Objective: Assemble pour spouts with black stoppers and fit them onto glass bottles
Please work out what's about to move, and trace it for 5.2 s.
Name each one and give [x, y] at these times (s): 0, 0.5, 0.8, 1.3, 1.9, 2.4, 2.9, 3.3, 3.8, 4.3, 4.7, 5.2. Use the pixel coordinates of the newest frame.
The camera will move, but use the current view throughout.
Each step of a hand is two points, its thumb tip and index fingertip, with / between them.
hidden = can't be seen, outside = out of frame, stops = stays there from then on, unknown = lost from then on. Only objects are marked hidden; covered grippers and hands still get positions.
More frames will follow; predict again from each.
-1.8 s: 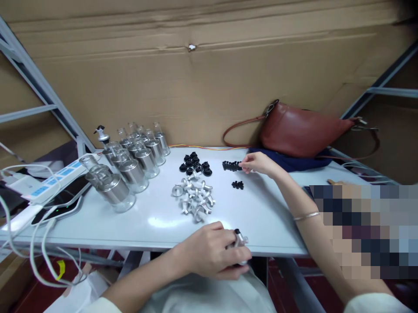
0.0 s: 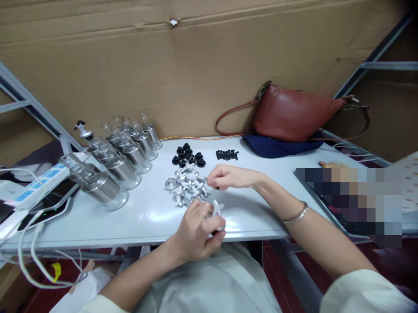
silver pour spout: [217, 213] [223, 217] [225, 217] [226, 218] [225, 215] [211, 176] [210, 159] [203, 159] [199, 159] [214, 150] [217, 148] [215, 152]
black round stopper: hidden hidden hidden hidden [222, 226] [211, 183] [204, 159] [198, 159] [193, 159] [170, 147] [169, 155] [169, 156]
left hand: [222, 231]/[227, 224] [229, 231]/[234, 229] [230, 231]/[235, 226] [230, 230]/[234, 226] [229, 225]/[230, 218] [220, 189]/[214, 178] [208, 161]/[204, 161] [198, 154]/[195, 164] [196, 143]/[188, 163] [173, 148]/[172, 150] [168, 156]/[170, 154] [173, 155]/[175, 141]
right hand: [205, 185]/[223, 186] [231, 162]/[238, 165] [238, 161]/[240, 164] [235, 170]/[242, 167] [226, 162]/[241, 167] [212, 175]/[215, 177] [211, 152]/[220, 158] [204, 159]/[206, 163] [206, 162]/[197, 164] [214, 144]/[222, 151] [218, 140]/[221, 147] [215, 144]/[219, 147]

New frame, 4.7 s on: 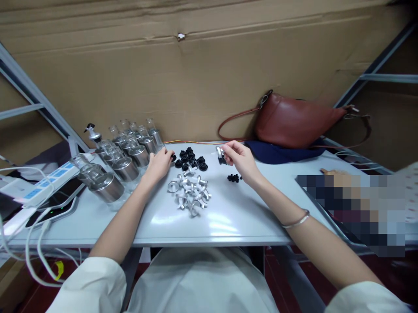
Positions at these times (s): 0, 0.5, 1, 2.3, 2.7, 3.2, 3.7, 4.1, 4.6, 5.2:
silver pour spout: [220, 152] [218, 156] [212, 172] [210, 171] [212, 171] [212, 167] [212, 167] [212, 167] [215, 170] [216, 172]
tiny black spout plug: hidden hidden hidden [241, 176] [225, 159] [220, 159] [218, 161] [218, 161] [222, 163] [222, 166]
left hand: [171, 158]/[173, 156] [177, 158]/[179, 144] [210, 184]/[211, 172] [212, 185]/[211, 174] [213, 186]/[213, 176] [212, 183]/[214, 171] [211, 181]/[213, 170] [211, 181]/[214, 170] [213, 184]/[216, 172] [215, 186]/[217, 174]
right hand: [221, 145]/[224, 151] [218, 149]/[222, 151] [208, 167]/[216, 162] [246, 177]/[244, 176] [225, 165]/[232, 158] [219, 161]/[222, 158] [217, 164]/[223, 162] [219, 162]/[220, 161] [222, 165]/[211, 166] [223, 167]/[213, 167]

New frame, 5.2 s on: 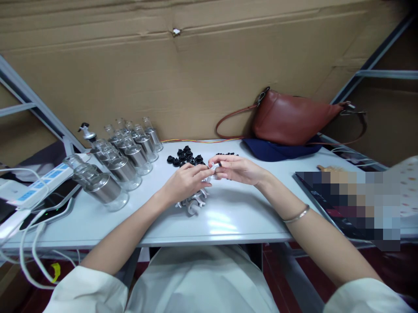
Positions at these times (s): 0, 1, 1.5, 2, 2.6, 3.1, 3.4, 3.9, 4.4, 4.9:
silver pour spout: [213, 170] [211, 167] [219, 150] [218, 150] [217, 151] [211, 157] [210, 158] [208, 164] [207, 162] [206, 165]
black round stopper: hidden hidden [177, 163] [175, 162] [175, 163] [186, 159] [193, 161] [199, 165] stops
left hand: [212, 185]/[214, 173] [206, 180]/[208, 169] [175, 158]/[182, 155] [174, 163]/[178, 159] [173, 158]/[174, 160] [184, 155]/[186, 159] [190, 158]/[191, 162] [192, 161]/[195, 163] [197, 169]/[200, 161] [199, 170]/[202, 165]
right hand: [220, 165]/[210, 165] [209, 156]/[216, 170] [222, 143]/[224, 150] [220, 145]/[223, 150] [220, 144]/[222, 150] [214, 158]/[219, 158] [213, 159]/[216, 160] [212, 166]/[213, 166] [211, 162]/[211, 161] [207, 167]/[208, 171]

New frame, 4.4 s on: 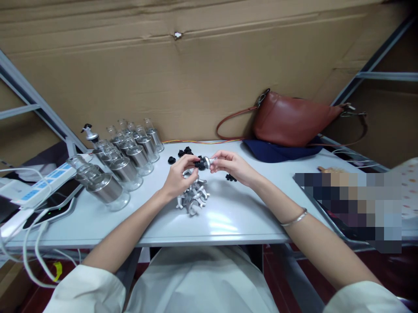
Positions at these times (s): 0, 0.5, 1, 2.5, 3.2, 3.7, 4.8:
silver pour spout: [208, 163] [206, 166] [205, 166] [204, 167] [205, 172] [204, 165] [203, 161]
black round stopper: [202, 163] [200, 166] [199, 167] [204, 169] [204, 174] [204, 167] [203, 167]
left hand: [197, 169]/[200, 162] [200, 170]/[202, 166] [200, 170]/[202, 167] [203, 173]/[204, 166] [203, 179]/[203, 171] [204, 174]/[204, 166] [204, 173]/[201, 163]
right hand: [211, 162]/[212, 162] [208, 167]/[208, 171] [206, 168]/[207, 172] [205, 176]/[204, 167] [205, 181]/[204, 171] [205, 174]/[204, 164] [207, 172]/[205, 160]

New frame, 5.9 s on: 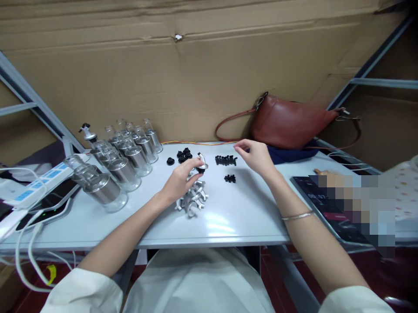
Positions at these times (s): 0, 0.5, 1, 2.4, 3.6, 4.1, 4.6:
silver pour spout: [202, 163] [206, 163] [208, 165] [213, 173] [214, 177] stops
black round stopper: [201, 170] [204, 174] [205, 176] [210, 182] [212, 187] stops
black spout lever cap: [235, 160] [236, 161] [214, 156] [214, 165] [217, 168] stops
left hand: [202, 174]/[205, 166] [203, 177]/[211, 169] [203, 177]/[211, 171] [208, 184]/[216, 175] [210, 187]/[217, 179] stops
right hand: [235, 149]/[232, 150] [240, 165]/[239, 165] [218, 162]/[221, 166] [218, 165]/[210, 167] [223, 173]/[214, 174] stops

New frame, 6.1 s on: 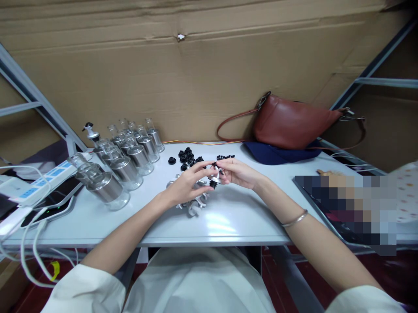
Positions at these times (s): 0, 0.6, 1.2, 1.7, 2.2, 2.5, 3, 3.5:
silver pour spout: [215, 176] [210, 169] [208, 166] stops
black round stopper: [213, 184] [208, 179] [206, 175] stops
black spout lever cap: [217, 167] [212, 163] [209, 159] [206, 157] [206, 158] [209, 160] [208, 158] [209, 154]
left hand: [213, 189]/[219, 175] [208, 183]/[212, 176] [206, 179]/[210, 171] [206, 175]/[205, 164] [207, 175]/[204, 166] stops
right hand: [216, 164]/[214, 172] [212, 161]/[213, 169] [212, 161]/[205, 158] [206, 170]/[202, 158] [208, 168]/[204, 163] [211, 163]/[210, 160] [211, 162]/[206, 159] [214, 159]/[211, 156]

